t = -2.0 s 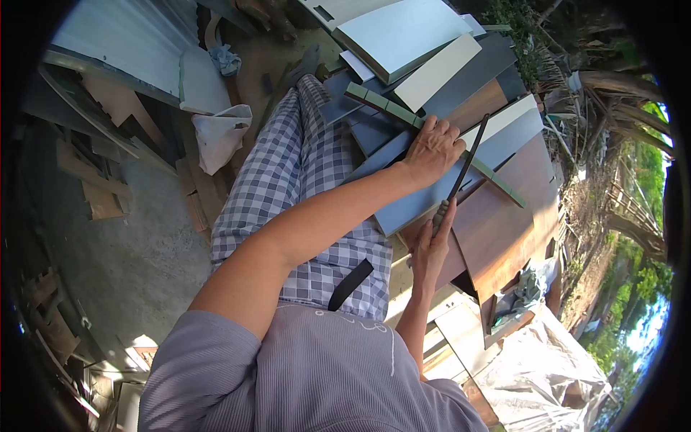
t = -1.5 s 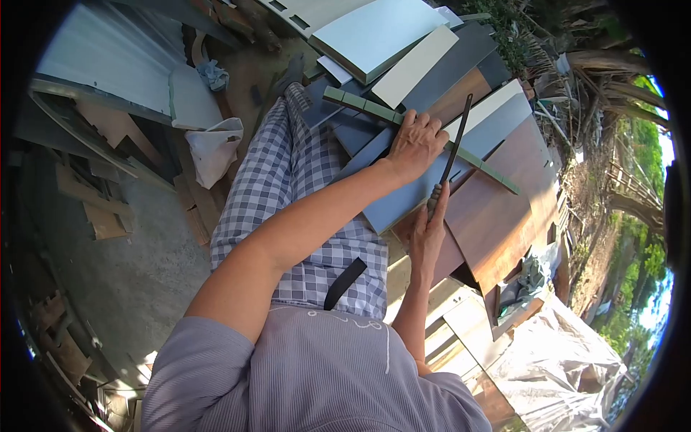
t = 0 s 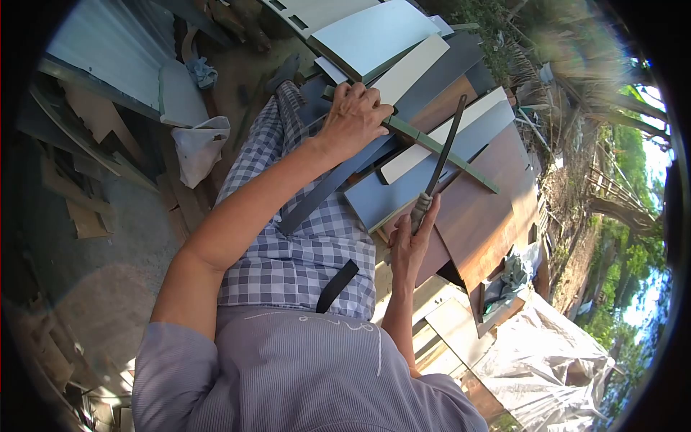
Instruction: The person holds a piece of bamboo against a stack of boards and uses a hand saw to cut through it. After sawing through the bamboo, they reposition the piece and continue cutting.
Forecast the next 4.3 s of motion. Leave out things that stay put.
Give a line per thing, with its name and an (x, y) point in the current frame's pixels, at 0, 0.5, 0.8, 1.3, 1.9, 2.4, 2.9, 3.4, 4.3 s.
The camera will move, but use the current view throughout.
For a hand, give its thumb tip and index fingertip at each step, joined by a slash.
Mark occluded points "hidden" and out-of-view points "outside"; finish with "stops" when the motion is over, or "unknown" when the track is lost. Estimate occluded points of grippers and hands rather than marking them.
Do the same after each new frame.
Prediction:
hand saw with thin dark blade and wrapped handle: (437, 171) (448, 174) (439, 171) (439, 167) (439, 164) (432, 184) (437, 166) (439, 153) (439, 151)
long green bamboo-like strip: (417, 136) (439, 144) (439, 144) (440, 145) (439, 144) stops
left hand: (382, 127)/(388, 109) (426, 140)/(426, 134) (424, 142)/(429, 136) (423, 141)/(428, 136) (429, 146)/(426, 137) (424, 143)/(427, 137) (419, 137)/(423, 132) stops
right hand: (410, 216)/(440, 197) (420, 215)/(447, 195) (416, 214)/(438, 194) (416, 210)/(437, 190) (417, 205)/(439, 185) (409, 230)/(430, 209) (414, 214)/(434, 193) (417, 198)/(437, 175) (418, 196)/(438, 174)

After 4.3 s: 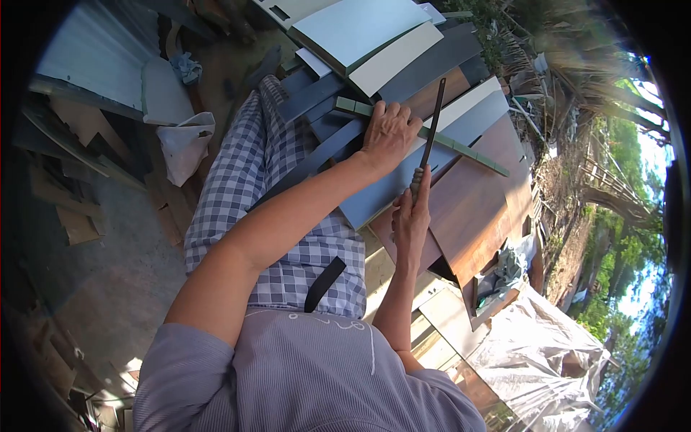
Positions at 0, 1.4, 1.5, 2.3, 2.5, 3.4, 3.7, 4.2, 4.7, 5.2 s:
hand saw with thin dark blade and wrapped handle: (429, 145) (431, 130) (433, 133) (431, 155) (416, 191) (427, 182) (438, 183) (424, 181) (432, 143) (425, 170)
long green bamboo-like strip: (425, 133) (424, 135) (424, 139) (427, 143) (427, 143) (436, 152) (451, 157) (447, 153) stops
left hand: (408, 129)/(411, 125) (406, 132)/(409, 126) (408, 136)/(410, 130) (413, 143)/(413, 138) (414, 144)/(413, 139) (383, 138)/(392, 119) (412, 141)/(413, 136) stops
right hand: (406, 192)/(428, 168) (412, 172)/(433, 149) (414, 180)/(432, 156) (407, 202)/(428, 180) (387, 241)/(409, 220) (396, 238)/(426, 221) (411, 238)/(439, 220) (400, 242)/(421, 219) (408, 197)/(430, 175) (398, 229)/(421, 208)

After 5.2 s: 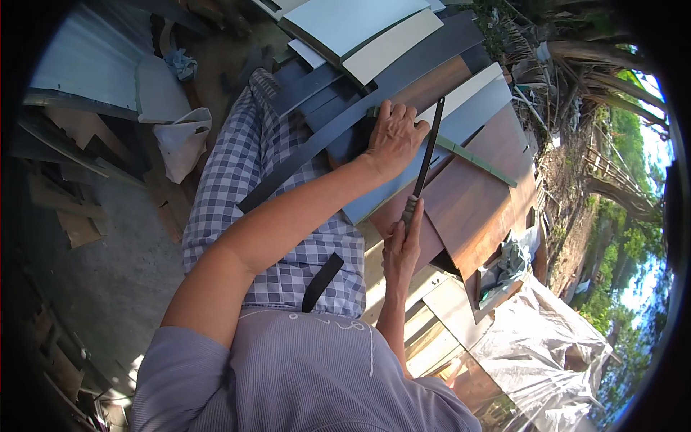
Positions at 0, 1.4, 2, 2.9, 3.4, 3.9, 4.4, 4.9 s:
hand saw with thin dark blade and wrapped handle: (425, 163) (426, 159) (422, 167) (430, 144) (422, 169) (485, 147) (402, 140) (426, 169)
left hand: (412, 131)/(416, 129) (411, 131)/(417, 128) (411, 130)/(417, 127) (415, 129)/(417, 128) (415, 134)/(416, 125) (413, 129)/(417, 126) (382, 121)/(387, 100) (408, 127)/(402, 118)
right hand: (399, 224)/(421, 202) (401, 214)/(423, 193) (395, 224)/(415, 202) (406, 200)/(427, 176) (396, 225)/(417, 202) (439, 197)/(469, 181) (378, 207)/(411, 182) (397, 224)/(424, 204)

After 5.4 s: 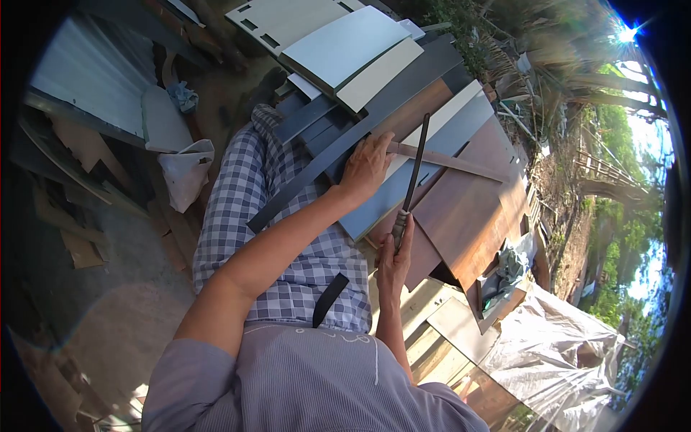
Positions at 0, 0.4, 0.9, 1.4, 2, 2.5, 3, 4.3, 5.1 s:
hand saw with thin dark blade and wrapped handle: (412, 181) (405, 176) (398, 178) (400, 166) (402, 159) stops
right hand: (390, 235)/(413, 215) (384, 237)/(402, 215) (380, 237)/(395, 216) (386, 223)/(404, 198) (389, 217)/(405, 193) stops

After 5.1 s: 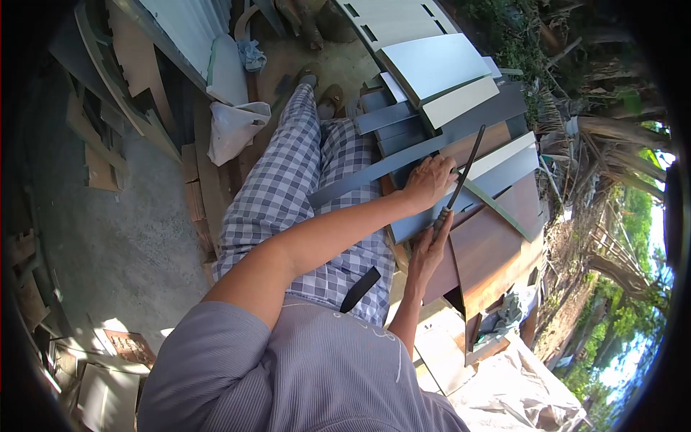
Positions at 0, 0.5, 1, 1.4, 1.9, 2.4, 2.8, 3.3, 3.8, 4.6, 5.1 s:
hand saw with thin dark blade and wrapped handle: (461, 181) (461, 180) (461, 182) (460, 184) (459, 192) (457, 197) (463, 179) (452, 205) (457, 193) (457, 202) (454, 205)
long green bamboo-like strip: (487, 199) (486, 199) (487, 202) (492, 202) (488, 200) (487, 199) (489, 201) (487, 200) (489, 200) (483, 179) (485, 180)
left hand: (453, 177)/(450, 168) (454, 177)/(449, 168) (455, 176)/(451, 168) (450, 177)/(452, 165) (447, 187)/(451, 178) (446, 188)/(450, 178) (446, 189)/(450, 177) (444, 187)/(450, 179) (444, 189)/(448, 177) (448, 159)/(457, 143) (455, 164)/(457, 161)
right hand: (430, 229)/(453, 212) (431, 229)/(454, 212) (432, 229)/(454, 213) (431, 231)/(450, 213) (431, 239)/(453, 222) (430, 248)/(451, 228) (438, 228)/(458, 209) (423, 256)/(441, 237) (430, 240)/(452, 223) (423, 249)/(447, 235) (424, 252)/(447, 237)

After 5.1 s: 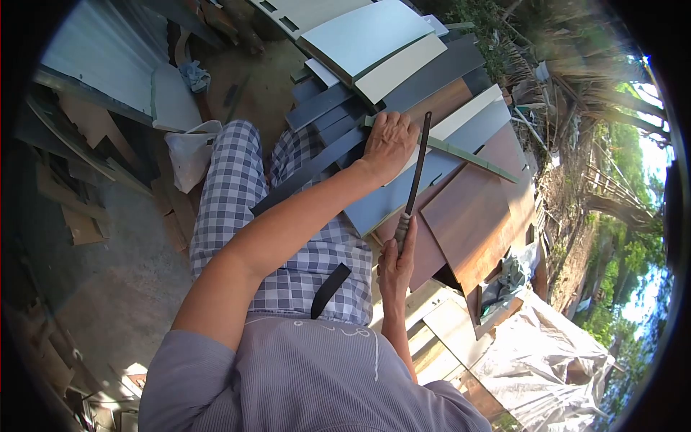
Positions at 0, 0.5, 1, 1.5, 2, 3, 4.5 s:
hand saw with thin dark blade and wrapped handle: (416, 181) (416, 177) (413, 192) (421, 148) (422, 146) (422, 142) (422, 125)
right hand: (391, 240)/(415, 218) (393, 237)/(415, 214) (393, 250)/(413, 225) (407, 205)/(426, 177) (407, 205)/(424, 180) (408, 199)/(426, 173) (410, 178)/(427, 154)

